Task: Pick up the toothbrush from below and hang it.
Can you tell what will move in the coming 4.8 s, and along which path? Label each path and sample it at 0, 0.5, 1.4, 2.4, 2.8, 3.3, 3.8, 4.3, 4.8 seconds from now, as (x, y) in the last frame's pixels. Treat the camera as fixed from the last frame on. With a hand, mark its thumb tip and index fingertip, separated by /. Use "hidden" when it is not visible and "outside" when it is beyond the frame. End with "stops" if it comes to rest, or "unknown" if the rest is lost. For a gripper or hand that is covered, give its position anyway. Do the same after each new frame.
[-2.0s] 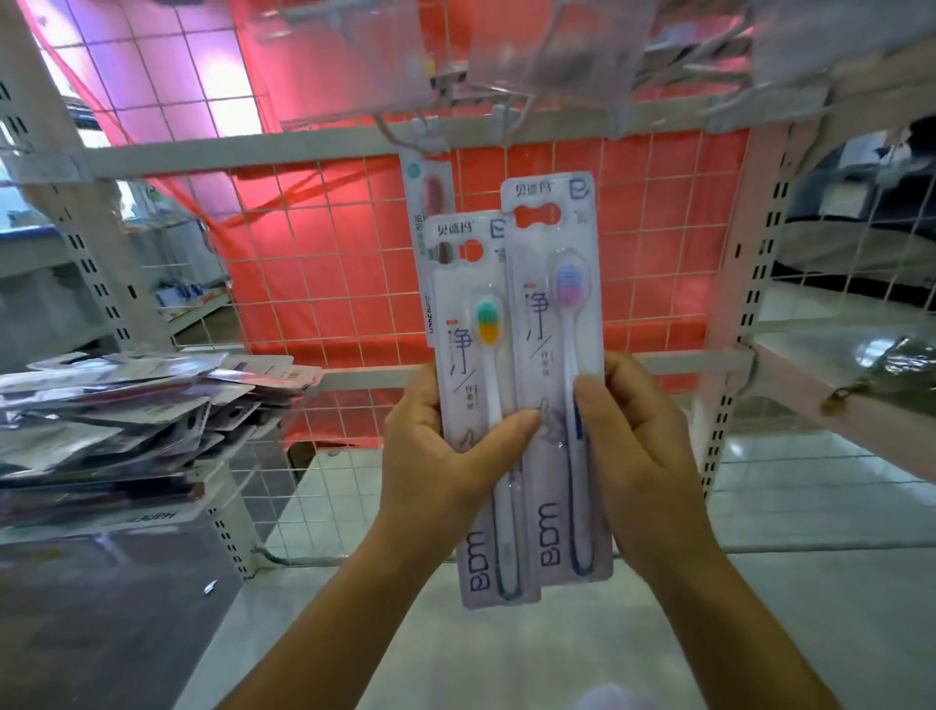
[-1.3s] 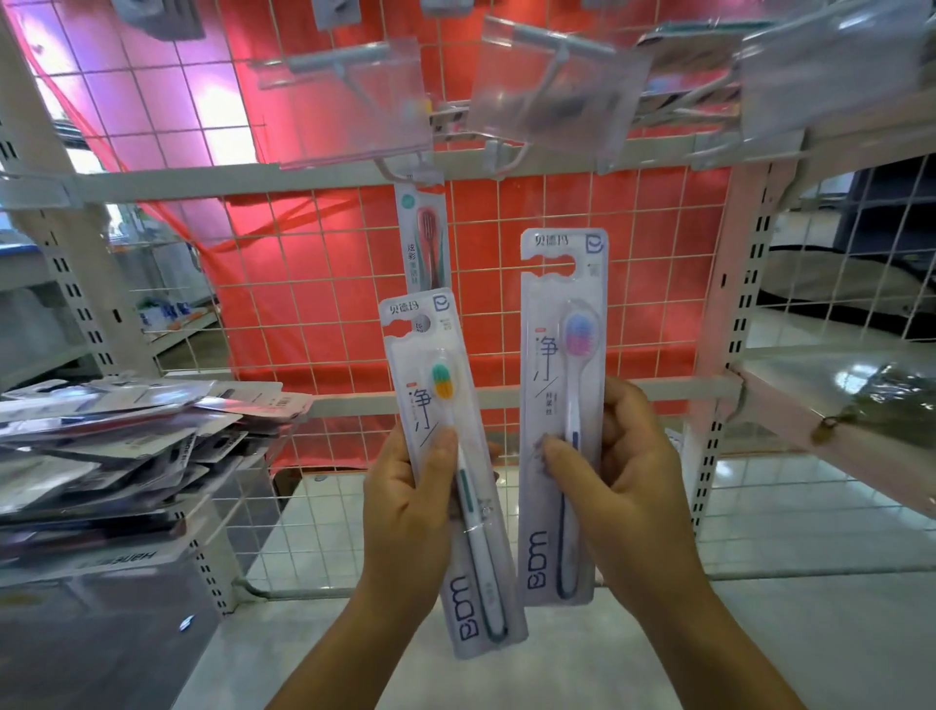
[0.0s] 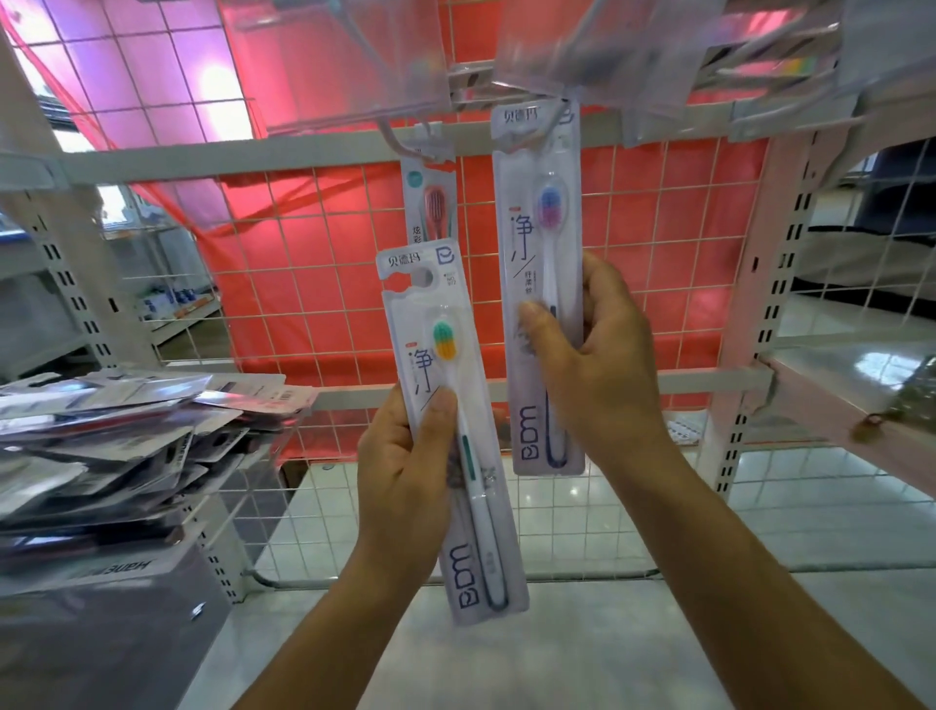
packaged purple-bristle toothbrush: (541, 288) (516, 252) stops
packaged green-yellow-bristle toothbrush: (453, 432) (465, 414) (525, 386) (708, 331) (732, 278) (706, 283) (786, 266) (784, 270) (668, 256)
left hand: (448, 395)/(464, 384) (465, 372)/(477, 368) (520, 357)/(537, 355) (710, 312)/(705, 295) (640, 310)/(669, 304) (602, 328)/(635, 317) (617, 336)/(655, 330) (630, 341)/(667, 336) (620, 339)/(654, 334)
right hand: (525, 294)/(533, 262) (512, 250)/(527, 232) (572, 280)/(527, 307) (705, 267)/(703, 247) (720, 211)/(732, 197) (695, 199)/(707, 198) (778, 179)/(804, 164) (779, 189)/(808, 166) (671, 192)/(681, 197)

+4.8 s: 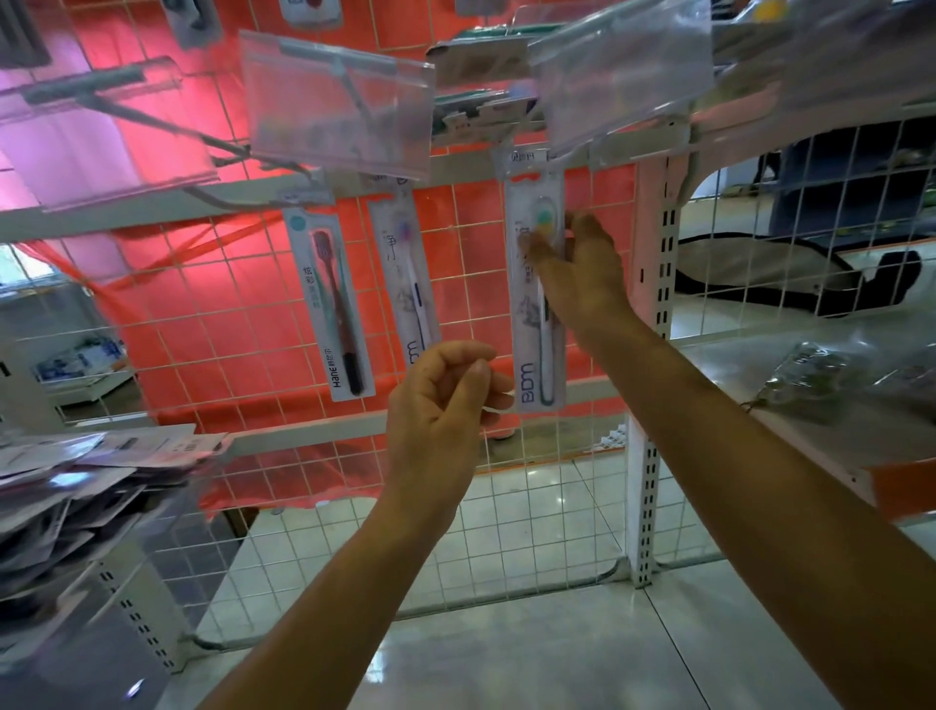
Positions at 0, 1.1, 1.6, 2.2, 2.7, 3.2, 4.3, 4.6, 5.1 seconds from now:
packaged green-yellow-bristle toothbrush: (537, 278) (514, 259) (514, 259) (514, 259) (514, 259) hidden hidden hidden hidden
packaged green-yellow-bristle toothbrush: hidden hidden (664, 185) (664, 185) (664, 185) (664, 185) (664, 185) (664, 185) (696, 170)
left hand: (476, 361)/(500, 355) (456, 407)/(466, 404) (475, 438)/(476, 435) (458, 401)/(453, 399) (350, 276)/(378, 307) outside (682, 13)/(600, 70) (678, 51)/(601, 96) (659, 6)/(613, 50)
right hand: (527, 221)/(540, 225) (536, 351)/(557, 348) (496, 442)/(508, 449) (463, 404)/(469, 404) (396, 272)/(401, 314) outside/(389, 6) (597, 99)/(579, 81) (650, 116)/(612, 121) (651, 35)/(620, 46)

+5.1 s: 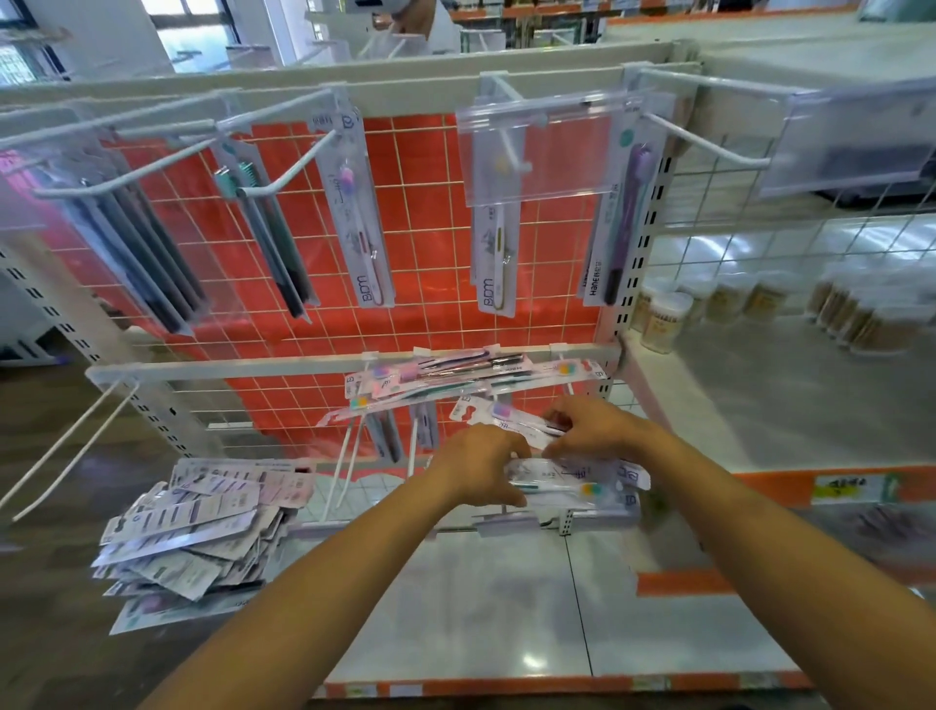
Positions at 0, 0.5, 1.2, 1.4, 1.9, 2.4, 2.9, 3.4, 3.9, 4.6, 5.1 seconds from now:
packaged purple-bristle toothbrush: (544, 439) (561, 422) (552, 385) (538, 386) (459, 385) (382, 371) (336, 380) (282, 397) (216, 406) (253, 429) (361, 440)
packaged green-yellow-bristle toothbrush: (563, 486) (559, 472) (468, 425) (436, 412) (409, 391) (371, 381) (347, 385) (307, 399) (270, 402) (312, 411) (382, 420)
left hand: (529, 494)/(527, 451) (531, 483)/(527, 452) (457, 453)/(443, 426) (440, 429)/(434, 405) (417, 407)/(417, 396) (384, 399)/(390, 376) (357, 404)/(363, 384) (303, 387)/(316, 385) (254, 400)/(271, 397) (276, 402)/(306, 408) (376, 447)/(384, 419)
right hand: (543, 453)/(537, 431) (562, 439)/(553, 416) (526, 381)/(547, 357) (533, 388)/(537, 359) (463, 400)/(469, 382) (418, 369)/(403, 367) (384, 378)/(362, 374) (331, 388)/(318, 385) (283, 394)/(263, 396) (326, 413)/(307, 408) (410, 423)/(393, 414)

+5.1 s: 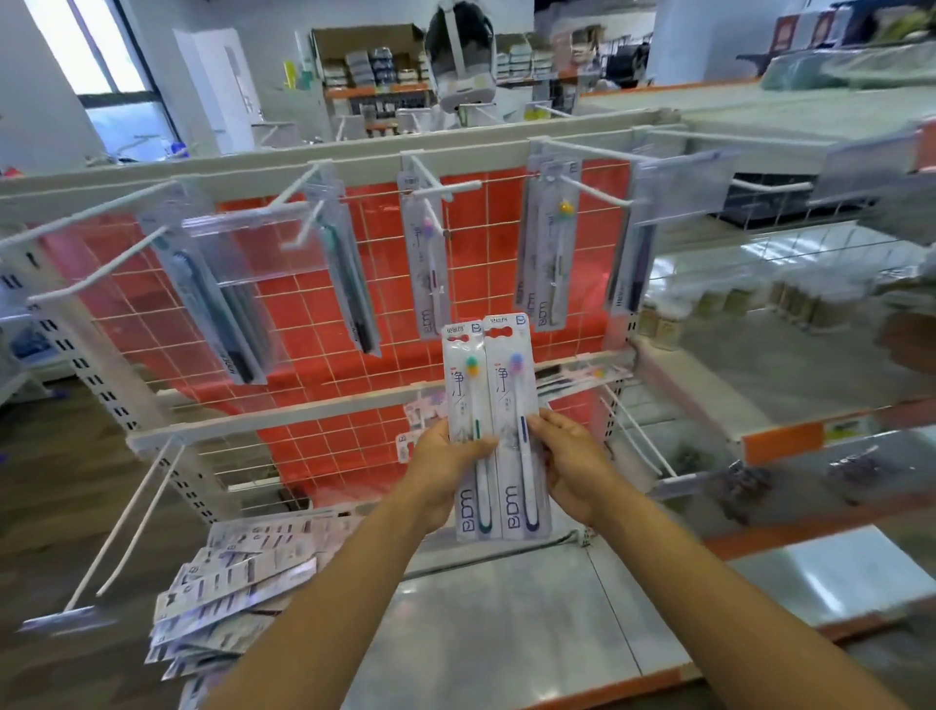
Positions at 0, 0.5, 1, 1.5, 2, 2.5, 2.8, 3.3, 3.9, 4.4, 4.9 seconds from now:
packaged purple-bristle toothbrush: (518, 426) (586, 444) (603, 462) (594, 478) (595, 492) (591, 518) (587, 534) (578, 530) (562, 529) (587, 525) (581, 518)
packaged green-yellow-bristle toothbrush: (471, 430) (532, 446) (550, 468) (541, 485) (545, 498) (544, 526) (539, 538) (530, 538) (515, 538) (539, 533) (536, 526)
left hand: (494, 446)/(495, 421) (548, 440)/(555, 428) (554, 454)/(571, 447) (541, 469)/(565, 462) (544, 483)/(567, 476) (575, 552)/(568, 519) (556, 538)/(559, 526) (560, 560)/(550, 532) (524, 526)/(531, 521) (535, 516)/(554, 514) (557, 529)/(553, 513)
right hand: (524, 419)/(504, 414) (592, 432)/(572, 430) (608, 452)/(586, 450) (598, 467)/(578, 464) (601, 484)/(578, 479) (598, 516)/(576, 508) (594, 523)/(568, 515) (583, 511)/(559, 507) (564, 520)/(542, 513) (592, 507)/(566, 504) (588, 503)/(562, 498)

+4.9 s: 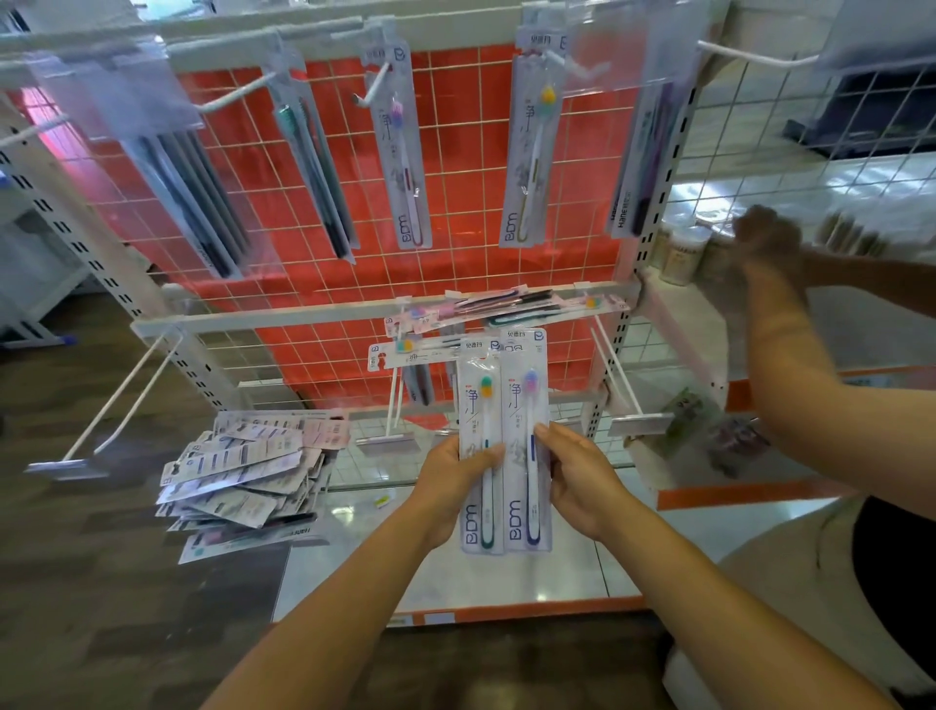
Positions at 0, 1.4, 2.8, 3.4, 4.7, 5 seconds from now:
packaged purple-bristle toothbrush: (525, 441) (482, 482) (488, 545) (483, 527) (454, 537) (451, 515)
packaged green-yellow-bristle toothbrush: (481, 444) (452, 463) (461, 506) (459, 497) (438, 483) (435, 482)
left hand: (500, 448)/(501, 433) (453, 465)/(466, 470) (473, 523)/(471, 492) (464, 506)/(466, 485) (440, 485)/(443, 478) (439, 483)/(439, 474)
right hand: (533, 427)/(510, 420) (489, 467)/(474, 453) (496, 505)/(480, 485) (492, 489)/(478, 481) (476, 476)/(461, 482) (470, 454)/(454, 465)

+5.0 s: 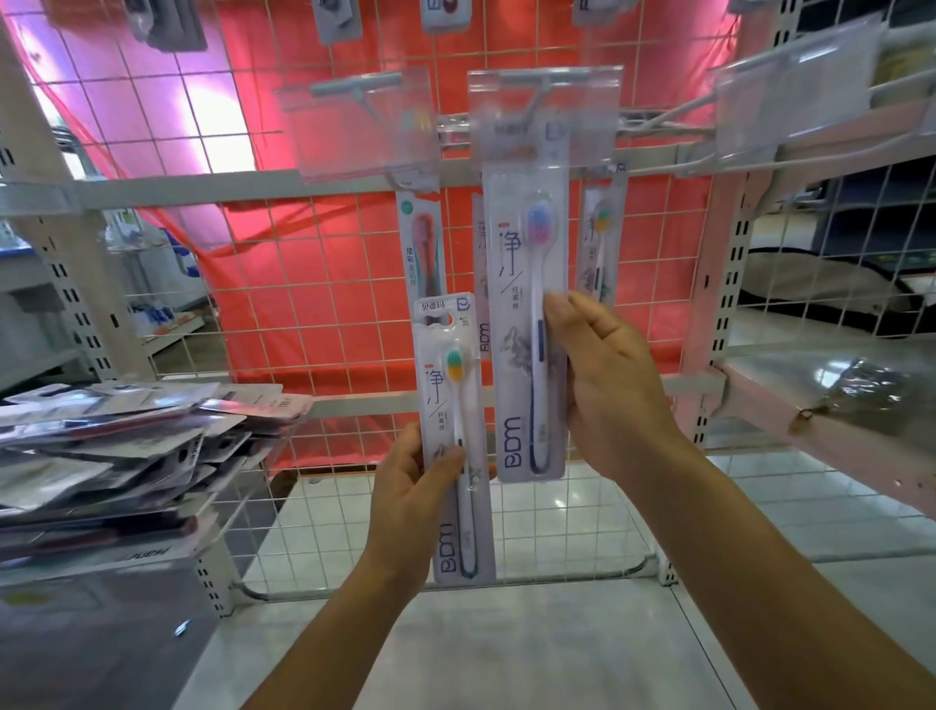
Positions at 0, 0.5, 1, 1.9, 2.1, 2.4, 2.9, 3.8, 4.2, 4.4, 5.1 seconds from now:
packaged purple-bristle toothbrush: (526, 300) (505, 289) (496, 262) (504, 262) stops
packaged green-yellow-bristle toothbrush: (455, 439) (437, 436) (437, 422) (484, 417) (499, 419) (533, 421) (608, 365) (703, 274) (682, 286) (653, 277) (601, 260)
left hand: (463, 440)/(464, 423) (441, 440)/(444, 416) (440, 425)/(444, 402) (476, 404)/(496, 391) (491, 404)/(505, 396) (506, 398)/(527, 397) (575, 365)/(598, 356) (589, 383)/(615, 380) (591, 392)/(612, 385) (580, 388)/(603, 383) (533, 385)/(550, 377)
right hand: (543, 297)/(510, 303) (517, 283)/(492, 289) (501, 259)/(503, 288) (514, 379)/(485, 386) (523, 387)/(494, 388) (553, 378)/(522, 381) (635, 341)/(602, 352) (727, 262)/(694, 277) (704, 259)/(675, 275) (667, 258)/(647, 273) (609, 244)/(615, 266)

